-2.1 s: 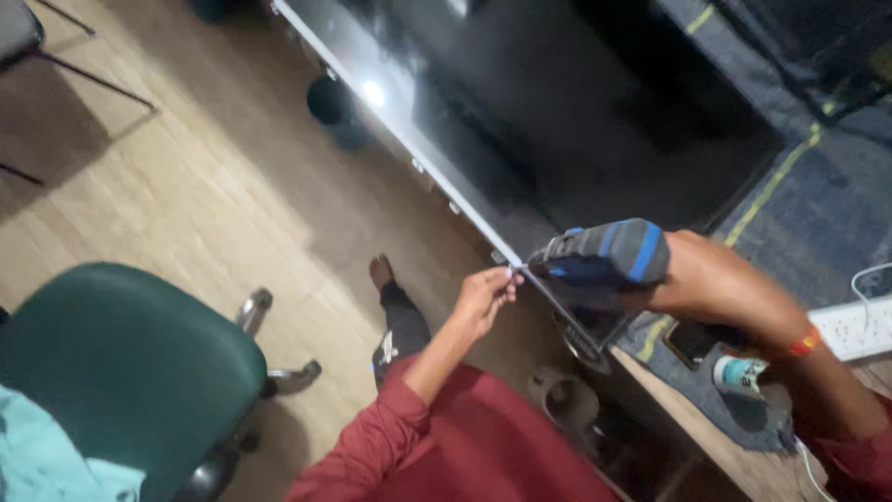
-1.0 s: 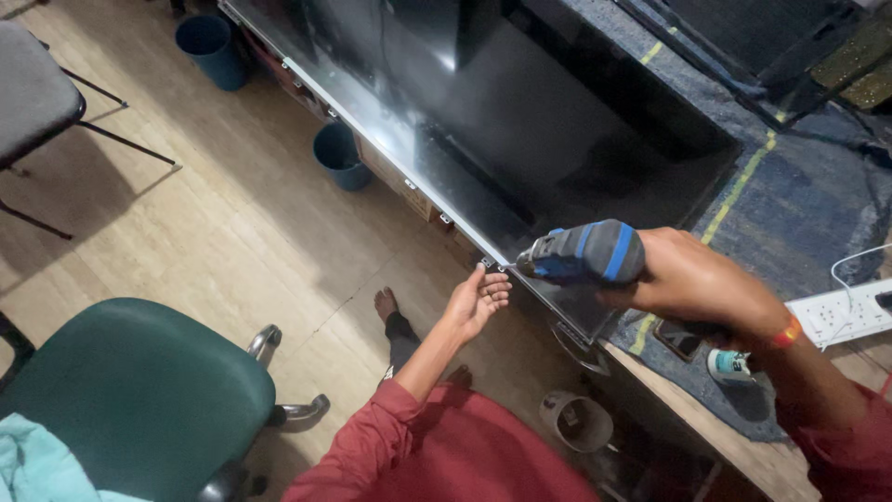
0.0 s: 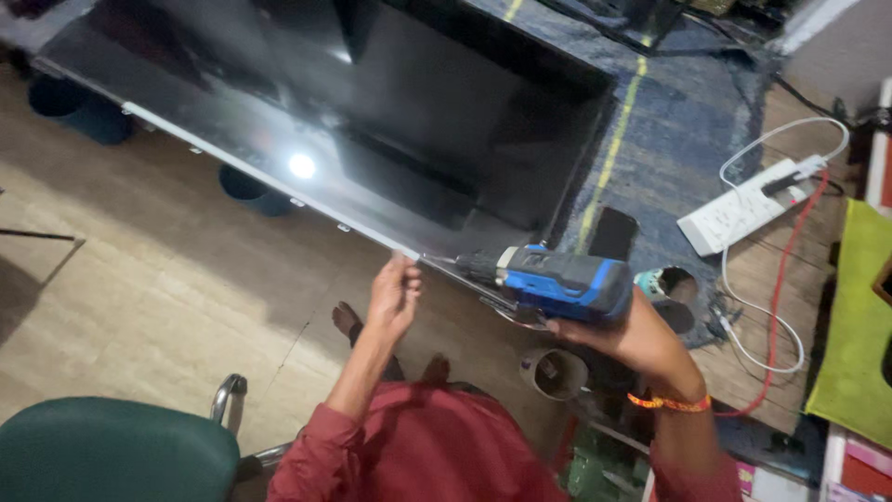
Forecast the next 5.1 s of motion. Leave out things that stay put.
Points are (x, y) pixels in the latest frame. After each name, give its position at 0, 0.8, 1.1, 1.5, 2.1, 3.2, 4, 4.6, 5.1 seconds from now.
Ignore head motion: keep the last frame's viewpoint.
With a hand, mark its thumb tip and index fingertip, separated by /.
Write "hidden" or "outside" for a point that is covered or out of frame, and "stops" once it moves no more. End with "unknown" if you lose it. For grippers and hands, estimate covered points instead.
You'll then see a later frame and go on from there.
blue and black cordless drill: (560, 283) (608, 128) (596, 116) hidden hidden hidden hidden hidden hidden
long silver metal bracket: (265, 184) (265, 184) (265, 184) (265, 184) (265, 184) (265, 184) (299, 230) (271, 200) (189, 42)
left hand: (397, 257)/(408, 265) (307, 331)/(316, 319) (235, 276)/(253, 265) (72, 129)/(96, 125) (98, 37)/(102, 40) (182, 180)/(195, 186) (221, 178)/(227, 190) (95, 157)/(109, 164) (2, 116)/outside
right hand: (557, 326)/(562, 278) (607, 146)/(616, 98) (602, 130)/(615, 97) (495, 104)/(505, 95) (193, 128)/(192, 118) (286, 269)/(285, 257) (350, 263)/(347, 264) (289, 181)/(284, 187) outside/(203, 4)

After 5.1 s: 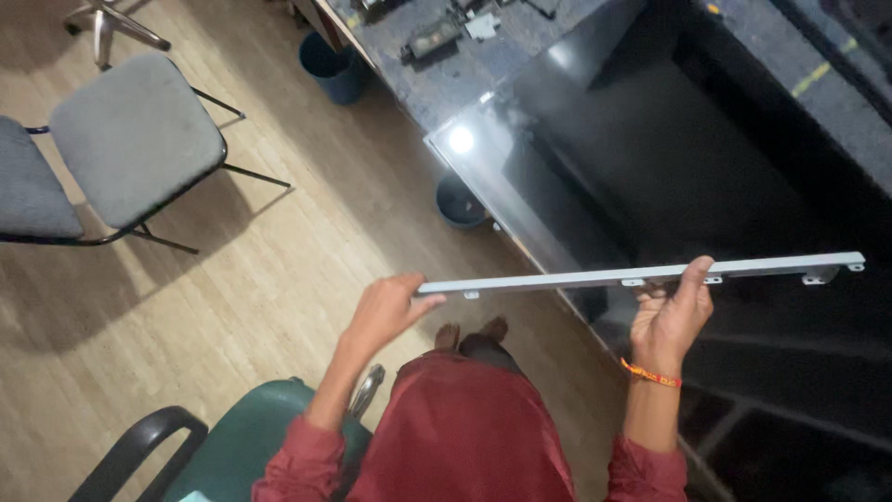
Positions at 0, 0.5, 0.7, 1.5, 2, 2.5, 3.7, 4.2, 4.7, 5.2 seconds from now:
long silver metal bracket: (627, 276) (467, 27) outside (552, 61) stops
left hand: (440, 296)/(413, 294) (408, 123)/(396, 121) (437, 70)/(427, 61) (440, 177)/(440, 185) (531, 275)/(547, 277) (568, 284)/(576, 276) (574, 303)/(574, 297) (564, 299)/(569, 292) (556, 293)/(565, 293) (548, 278)/(569, 285)
right hand: (710, 264)/(681, 270) (571, 238)/(560, 234) (539, 253)/(527, 250) (563, 401)/(561, 395) outside/(650, 484) (696, 461)/(691, 442) (671, 440)/(674, 439) (662, 447)/(664, 442) (670, 448)/(670, 442) (674, 425)/(676, 415)

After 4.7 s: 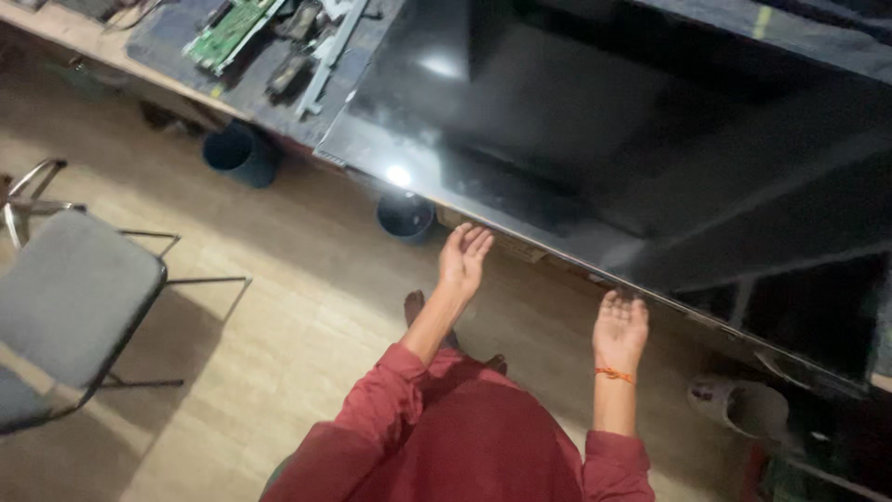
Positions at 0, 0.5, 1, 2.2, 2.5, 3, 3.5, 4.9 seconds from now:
wooden tool drawer: hidden hidden hidden hidden hidden (116, 189) (116, 189) outside
left hand: (458, 229)/(470, 225) (443, 219)/(474, 218) (444, 220)/(478, 215) (358, 435)/(369, 438) (319, 454)/(335, 454) (256, 398)/(270, 403) (87, 282)/(102, 287) outside/(3, 234)
right hand: (643, 300)/(639, 295) (637, 280)/(631, 269) (699, 319)/(660, 286) (510, 316)/(499, 320) (407, 301)/(403, 308) (265, 289)/(269, 296) (89, 210)/(101, 215) (8, 175)/(15, 173)

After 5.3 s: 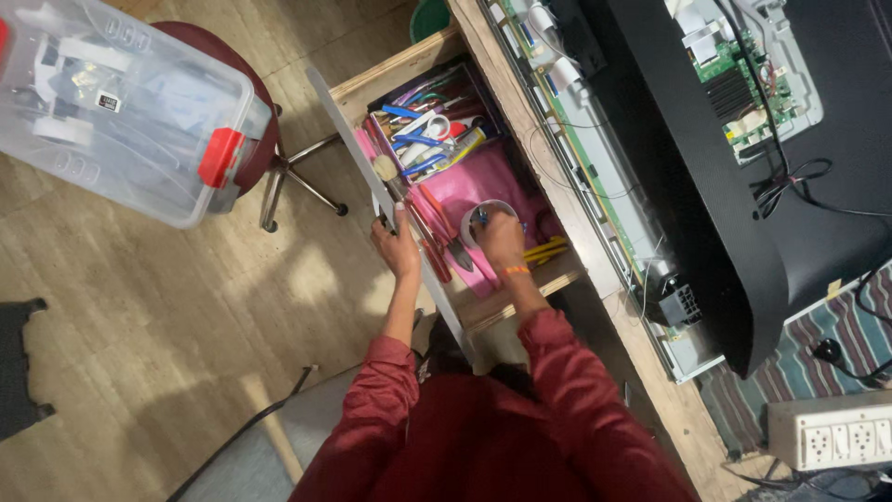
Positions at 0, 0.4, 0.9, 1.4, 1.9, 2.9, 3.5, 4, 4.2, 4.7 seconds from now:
wooden tool drawer: (438, 188) (483, 200) (666, 274) hidden hidden hidden hidden hidden hidden hidden
thin metal tweezers: (482, 218) (597, 267) outside outside outside outside outside outside outside outside
left hand: (402, 211)/(385, 216) (423, 196)/(409, 204) (548, 389)/(538, 389) outside outside outside outside outside outside outside
right hand: (478, 223)/(483, 211) (628, 278)/(621, 273) outside outside outside outside outside outside outside outside

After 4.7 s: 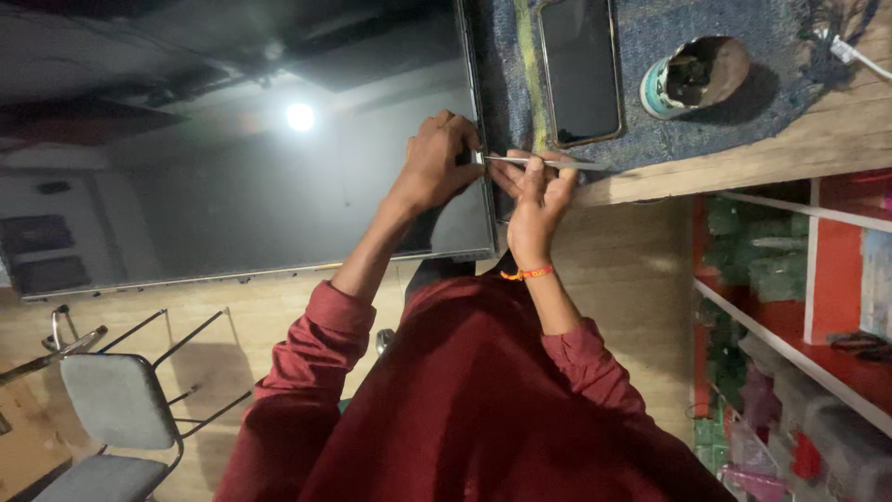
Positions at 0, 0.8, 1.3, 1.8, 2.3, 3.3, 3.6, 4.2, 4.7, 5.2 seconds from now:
thin metal tweezers: (545, 163) (557, 166) (529, 185) (547, 186) (395, 198) outside outside outside stops
small silver metal clip: (479, 158) (470, 156) (466, 134) (461, 111) (326, 238) hidden hidden hidden hidden hidden
left hand: (476, 168)/(470, 145) (464, 159)/(458, 150) (438, 156)/(439, 146) (434, 137)/(429, 125) (249, 269)/(254, 256) outside outside outside outside outside
right hand: (535, 161)/(541, 156) (546, 164)/(552, 161) (529, 185)/(535, 180) (539, 183)/(552, 179) (388, 201)/(394, 190) outside outside outside outside outside

